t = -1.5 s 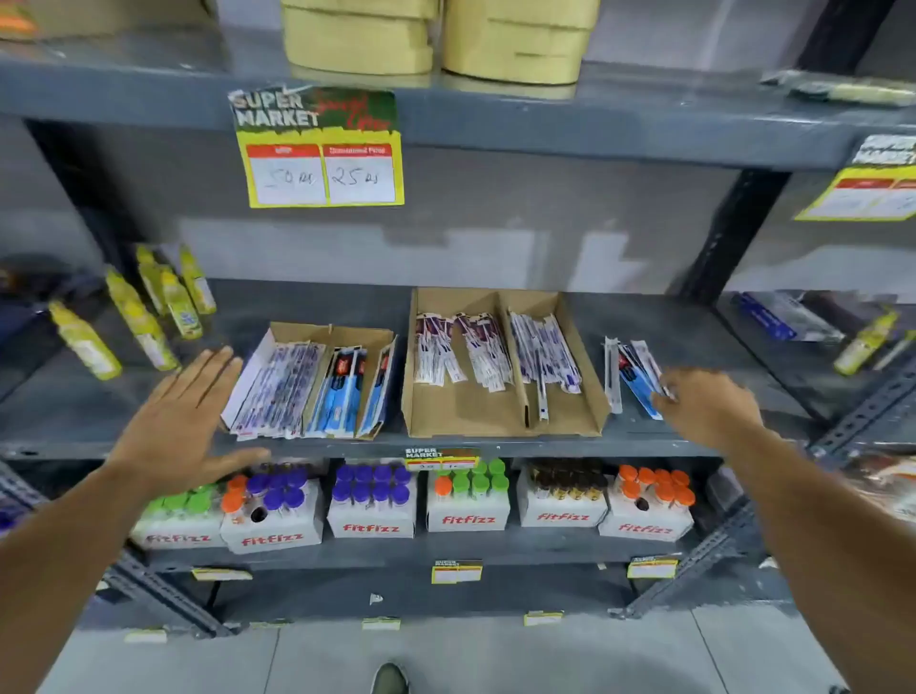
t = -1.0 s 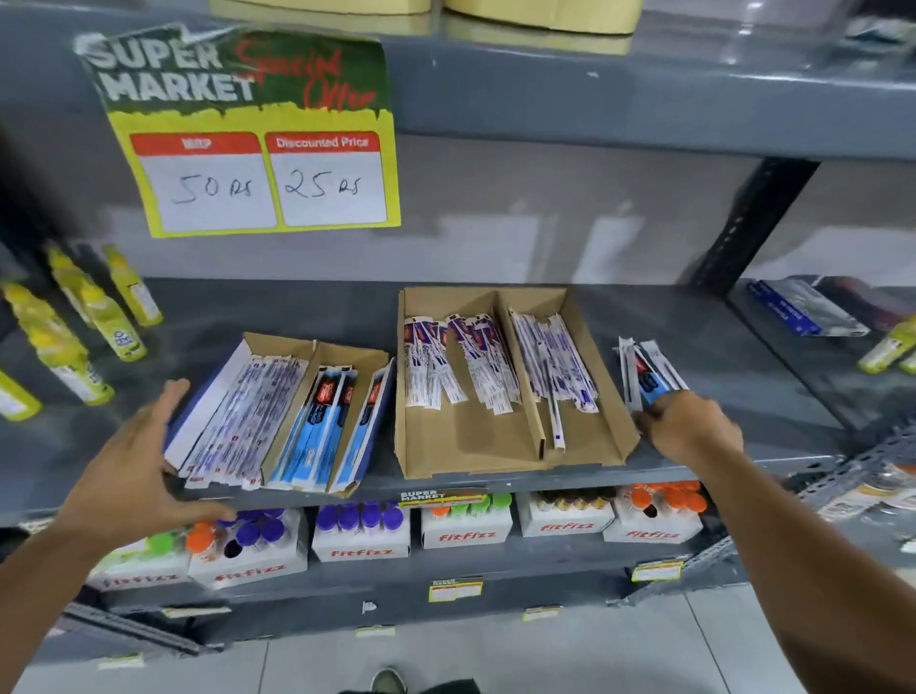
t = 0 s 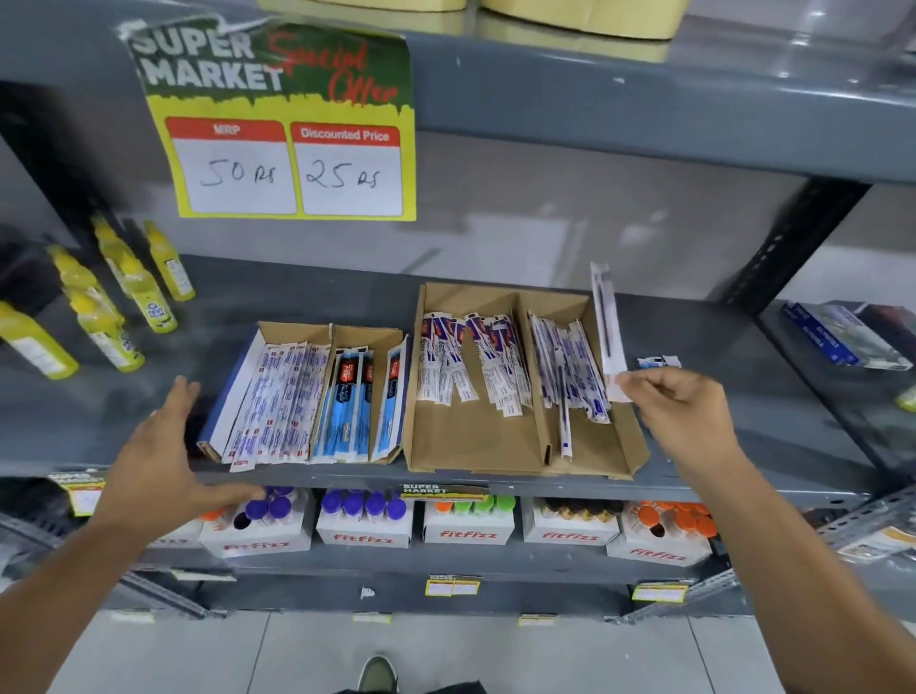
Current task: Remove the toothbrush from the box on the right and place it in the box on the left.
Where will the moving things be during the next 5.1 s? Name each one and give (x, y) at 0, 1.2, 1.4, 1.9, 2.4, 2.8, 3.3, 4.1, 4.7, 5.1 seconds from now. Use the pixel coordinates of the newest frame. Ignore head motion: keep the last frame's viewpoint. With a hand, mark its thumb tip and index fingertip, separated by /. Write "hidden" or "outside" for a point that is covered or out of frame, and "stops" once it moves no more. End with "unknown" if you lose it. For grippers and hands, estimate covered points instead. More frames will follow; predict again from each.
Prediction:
white and purple slim packet: (608, 332) (343, 370) (325, 360) (310, 381) (310, 383) (317, 387) (406, 333) (478, 360) hidden hidden
left hand: (265, 497)/(191, 381) (256, 482)/(199, 401) (257, 480)/(198, 396) (257, 478)/(200, 396) (259, 480)/(203, 399) (259, 482)/(201, 403) (260, 480)/(205, 400) (252, 460)/(203, 398) (256, 465)/(200, 407) (257, 470)/(199, 405)
right hand: (622, 373)/(617, 383) (335, 409)/(338, 399) (340, 409)/(336, 396) (328, 433)/(305, 422) (312, 480)/(295, 474) (294, 455)/(294, 451) (444, 314)/(431, 327) (516, 429)/(509, 429) (677, 429)/(694, 451) (712, 424)/(699, 428)

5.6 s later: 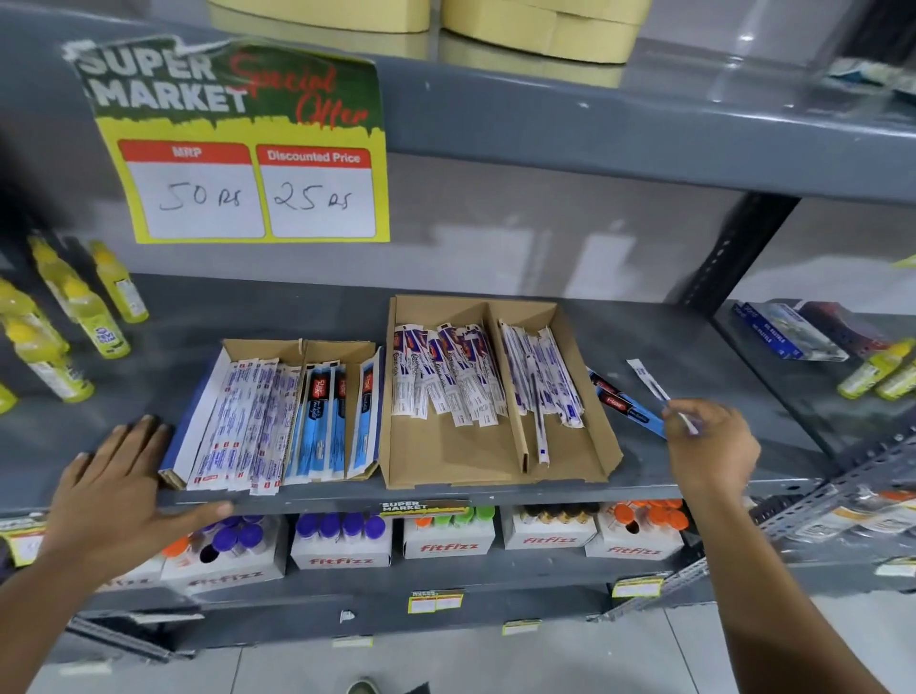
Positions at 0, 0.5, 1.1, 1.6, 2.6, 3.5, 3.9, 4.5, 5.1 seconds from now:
blue slim packet with red logo: (630, 405) (573, 382) (344, 418) (330, 416) (330, 416) (330, 416) hidden hidden hidden
blue slim packet with red logo: hidden hidden (632, 420) (632, 420) (529, 318) (320, 421) (327, 416) hidden hidden
blue slim packet with red logo: hidden hidden (606, 424) (606, 424) (606, 424) (606, 424) (606, 424) (628, 405) (385, 381)
left hand: (227, 500)/(160, 431) (228, 519)/(160, 429) (225, 516)/(160, 422) (228, 520)/(165, 425) stops
right hand: (678, 418)/(668, 409) (623, 415)/(596, 409) (384, 469)/(361, 443) (451, 383)/(447, 366) (561, 345)/(555, 326) (312, 487)/(332, 450) (321, 478)/(328, 421) (644, 448)/(659, 454) (425, 391)/(419, 381)

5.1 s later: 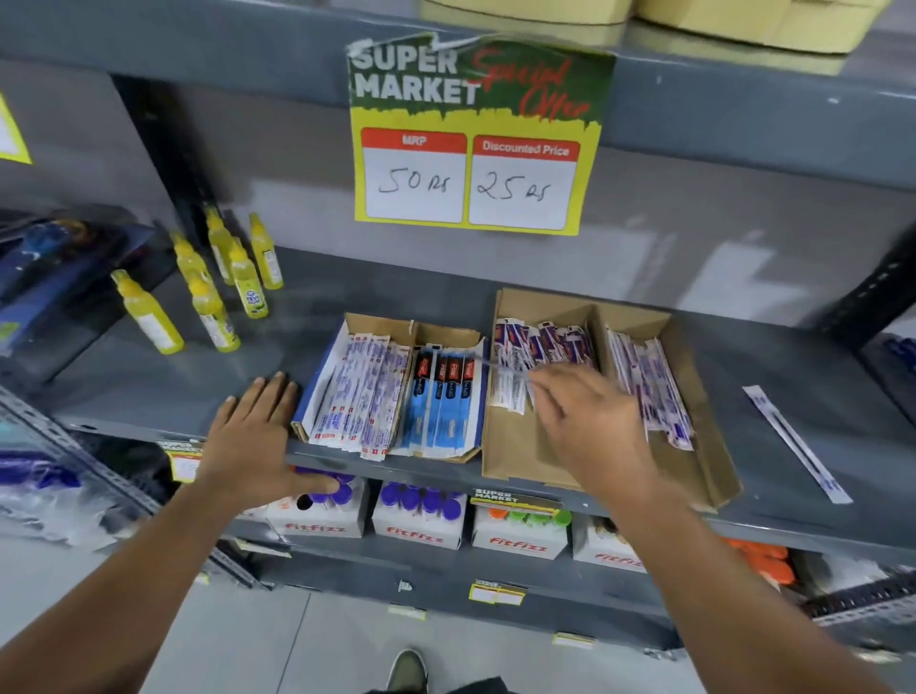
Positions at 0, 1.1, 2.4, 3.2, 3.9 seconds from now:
blue slim packet with red logo: (512, 372) (455, 400) stops
white and purple slim packet: (796, 444) (796, 444) (561, 377) (536, 350) (546, 371)
right hand: (540, 388)/(535, 376) (433, 467)/(450, 458) (587, 422)/(586, 414) (536, 416)/(523, 388) (650, 466)/(661, 466)

